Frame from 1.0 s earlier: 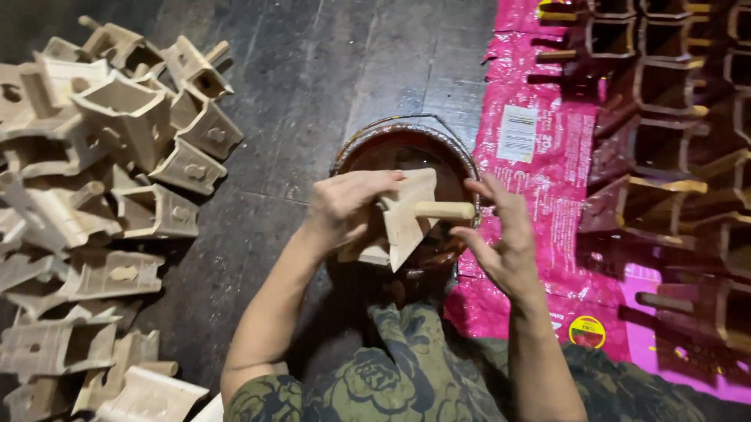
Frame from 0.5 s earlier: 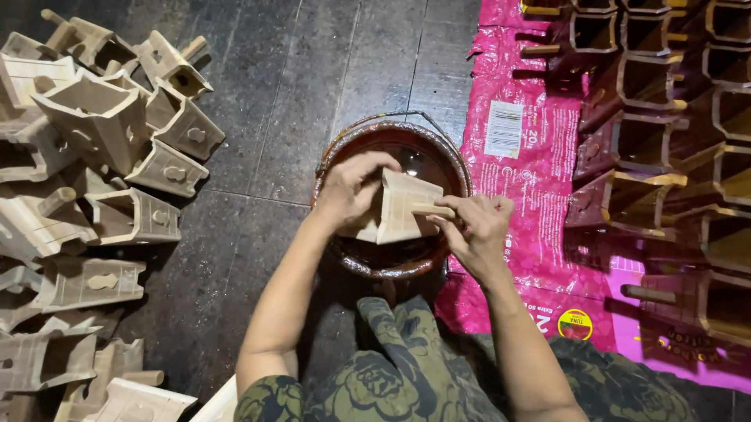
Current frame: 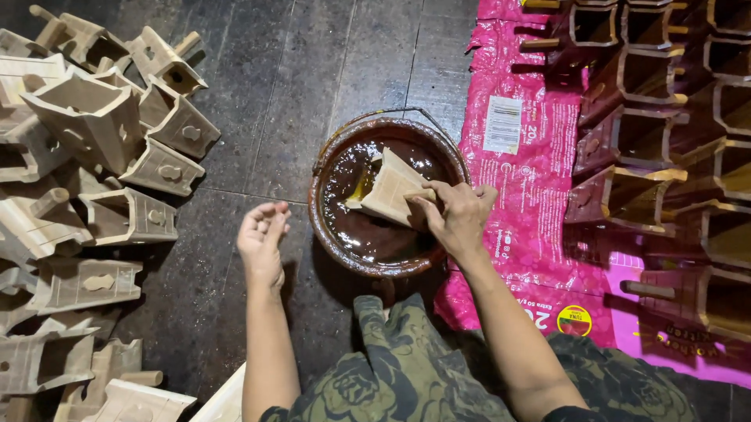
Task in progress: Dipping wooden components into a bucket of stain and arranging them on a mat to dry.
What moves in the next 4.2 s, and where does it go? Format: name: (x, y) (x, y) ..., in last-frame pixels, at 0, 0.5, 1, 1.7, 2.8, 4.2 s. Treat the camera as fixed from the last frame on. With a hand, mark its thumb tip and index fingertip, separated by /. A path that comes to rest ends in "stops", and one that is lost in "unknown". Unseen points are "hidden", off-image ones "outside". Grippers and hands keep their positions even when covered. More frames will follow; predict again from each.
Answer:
flared wooden holder with peg handle: (397, 190) (385, 192) (372, 189) (382, 185) (385, 169) (408, 179)
left hand: (281, 214)/(272, 206) (292, 216)/(282, 206) (291, 217)/(281, 207) (315, 216)/(306, 206) (354, 191)/(330, 192) (383, 214)/(342, 208)
right hand: (418, 199)/(426, 188) (405, 201)/(412, 190) (390, 187)/(394, 182) (398, 192)/(405, 183) (427, 212)/(442, 210) (445, 189)/(471, 159)

